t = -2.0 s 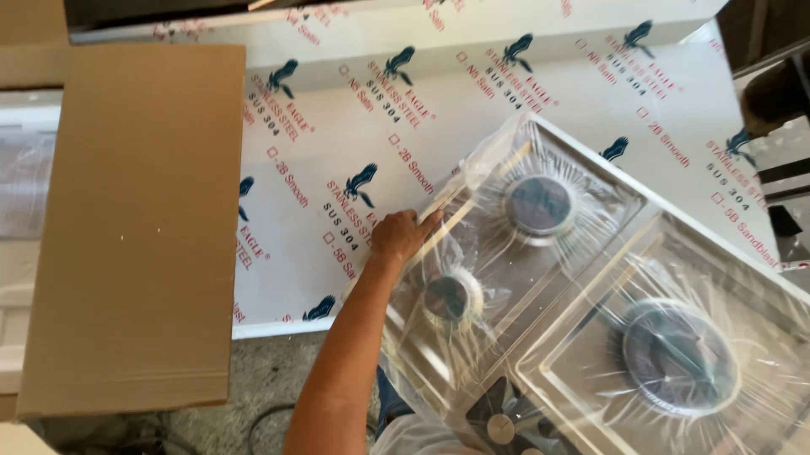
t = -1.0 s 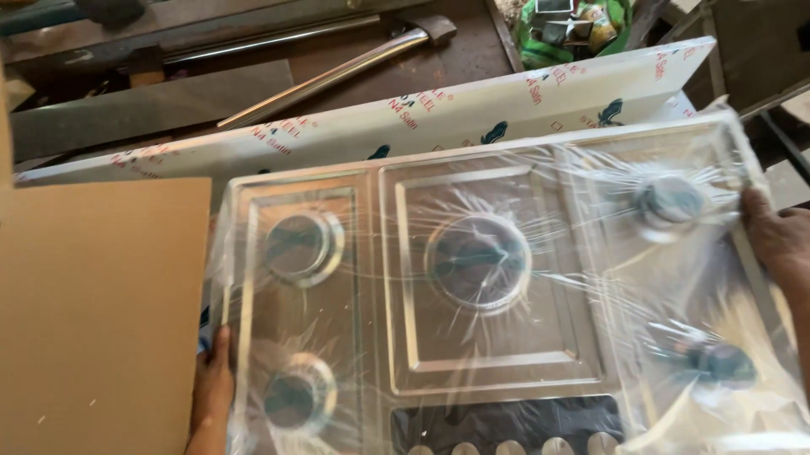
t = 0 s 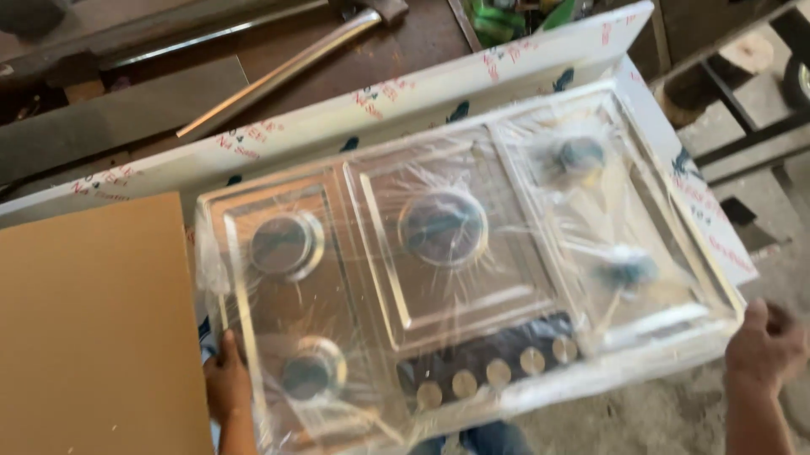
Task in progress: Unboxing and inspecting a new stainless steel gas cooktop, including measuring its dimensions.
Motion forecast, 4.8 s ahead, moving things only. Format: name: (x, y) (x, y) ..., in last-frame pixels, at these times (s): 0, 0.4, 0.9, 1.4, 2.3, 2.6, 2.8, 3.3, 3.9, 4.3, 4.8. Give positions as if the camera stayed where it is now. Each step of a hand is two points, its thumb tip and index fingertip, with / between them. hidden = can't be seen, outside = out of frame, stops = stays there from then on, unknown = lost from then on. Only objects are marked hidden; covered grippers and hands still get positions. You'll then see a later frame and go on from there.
plastic-wrapped stainless steel gas cooktop: (456, 268) (441, 267) (432, 279) (498, 353) (384, 179) (369, 160) (356, 142) (354, 121) (354, 106) (314, 106) (312, 110)
left hand: (229, 334)/(227, 365) (238, 417)/(179, 444) (275, 448)/(282, 436) outside outside outside outside outside outside outside outside
right hand: (736, 304)/(749, 301) (613, 356)/(588, 344) (566, 347)/(548, 335) (738, 314)/(675, 288) (795, 21)/(702, 76) (693, 12)/(694, 2) outside outside outside outside outside

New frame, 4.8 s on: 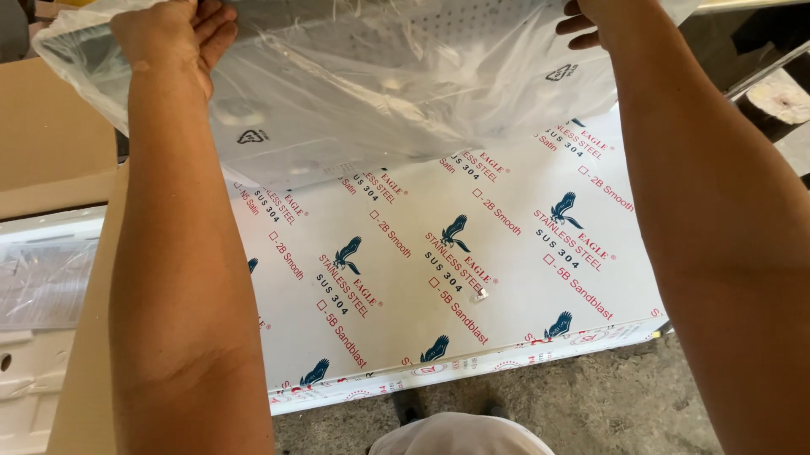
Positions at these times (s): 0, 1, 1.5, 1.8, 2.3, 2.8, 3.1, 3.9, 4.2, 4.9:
plastic-wrapped stainless steel gas cooktop: (399, 70) (406, 77) (432, 84) (447, 88) (438, 87) (444, 84) (447, 84) (453, 75) (448, 75) (439, 73)
left hand: outside/(205, 2) (393, 61)/outside unknown
right hand: outside outside/(575, 6) (492, 147)/(484, 172) (459, 174)/(454, 179) (484, 173)/(482, 168) (439, 167)/(480, 157) (438, 158)/(490, 144) (451, 171)/(493, 146) (431, 187)/(476, 145) (457, 177)/(493, 149)

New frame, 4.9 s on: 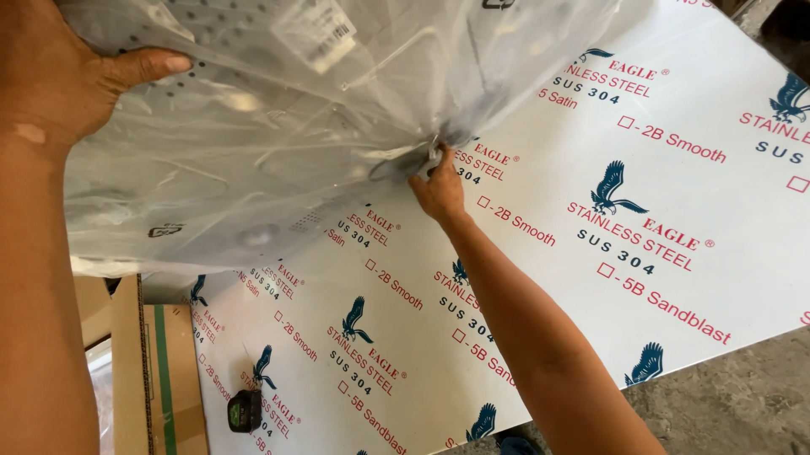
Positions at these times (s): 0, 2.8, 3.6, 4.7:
plastic-wrapped stainless steel gas cooktop: (304, 101) hidden (305, 93) (361, 217)
right hand: (411, 183)/(439, 137) (472, 172)/(462, 174) outside (490, 193)/(501, 206)

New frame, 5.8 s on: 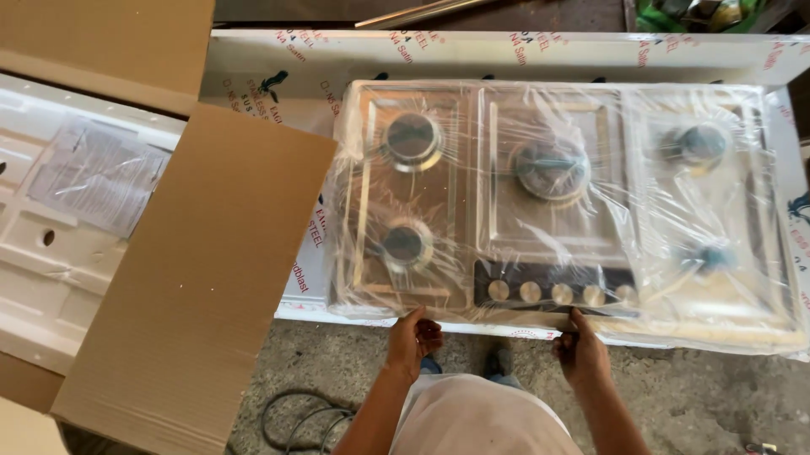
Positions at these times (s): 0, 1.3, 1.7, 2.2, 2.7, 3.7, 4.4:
plastic-wrapped stainless steel gas cooktop: (557, 209) (503, 217) (493, 219) (502, 218) (508, 212) (509, 195) (502, 206)
left hand: (416, 307)/(428, 322) (311, 290)/(320, 285) (301, 286)/(312, 279) (310, 282)/(315, 281) (317, 290)/(326, 291) (316, 295)/(330, 288) (325, 283)/(327, 282)
right hand: (578, 312)/(567, 324) (675, 333)/(673, 339) (664, 346)/(665, 352) (660, 344)/(657, 351) (672, 325)/(672, 325) (691, 301)/(683, 302) (679, 333)/(674, 335)

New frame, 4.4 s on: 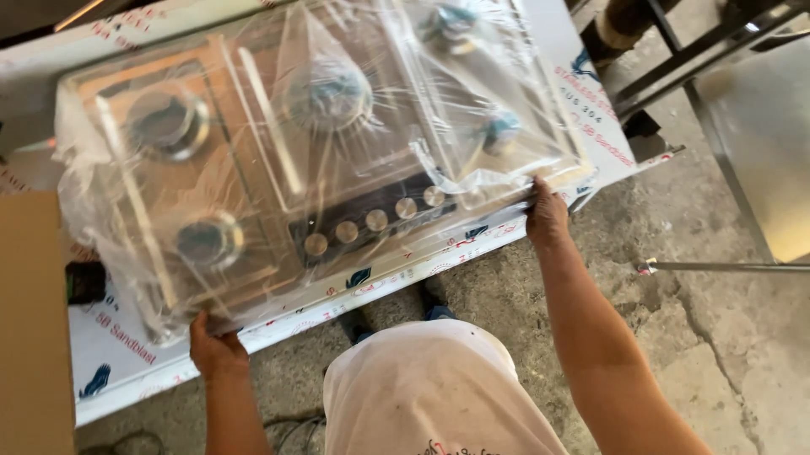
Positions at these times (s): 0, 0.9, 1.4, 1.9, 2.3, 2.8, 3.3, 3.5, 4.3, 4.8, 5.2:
plastic-wrapped stainless steel gas cooktop: (342, 136) (359, 140) (356, 142) (355, 146) (352, 154) (338, 149) (329, 144) (324, 143) (334, 139) (326, 146) (336, 147)
left hand: (202, 312)/(204, 310) (205, 312)/(207, 308) (204, 308)/(205, 304) (202, 310)/(203, 309) (203, 322)/(206, 321) (206, 333)/(210, 332) (204, 335)/(209, 338) (202, 335)/(210, 340) (201, 324)/(207, 325) (192, 328)/(197, 328) (199, 333)/(206, 330)
right hand: (541, 176)/(539, 180) (552, 190)/(537, 195) (553, 193)/(534, 200) (551, 196)/(532, 199) (541, 196)/(524, 198) (534, 174)/(523, 175) (531, 166)/(518, 168) (528, 163)/(516, 168) (521, 165)/(517, 169) (516, 170)/(512, 173) (520, 173)/(518, 175)

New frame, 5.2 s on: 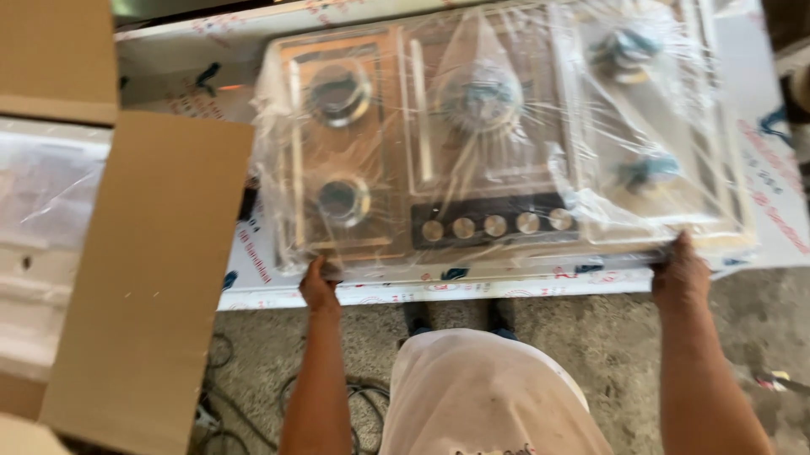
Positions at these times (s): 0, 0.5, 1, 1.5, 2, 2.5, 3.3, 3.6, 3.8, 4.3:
plastic-wrapped stainless steel gas cooktop: (491, 139) (472, 131) (472, 133) (474, 139) (499, 148) (498, 155) (462, 152) stops
open cardboard box with foam insert: (57, 246) (57, 246) (57, 246) (57, 246) (57, 246) (57, 246) (57, 246) (57, 246) (57, 246) outside
left hand: (316, 258)/(321, 258) (313, 262)/(313, 266) (314, 265)/(315, 265) (315, 261)/(320, 264) (327, 255)/(332, 252) (318, 249)/(322, 252) (334, 316)/(344, 322) (389, 367)/(381, 374) (363, 368)/(356, 375) (278, 319)/(241, 310)
right hand: (688, 233)/(682, 234) (687, 215)/(674, 216) (691, 219)/(678, 218) (692, 219)/(677, 214) (712, 251)/(698, 250) (698, 270)/(683, 266) (641, 298)/(611, 297) (548, 327)/(545, 336) (526, 320)/(524, 330) (468, 319)/(471, 327)

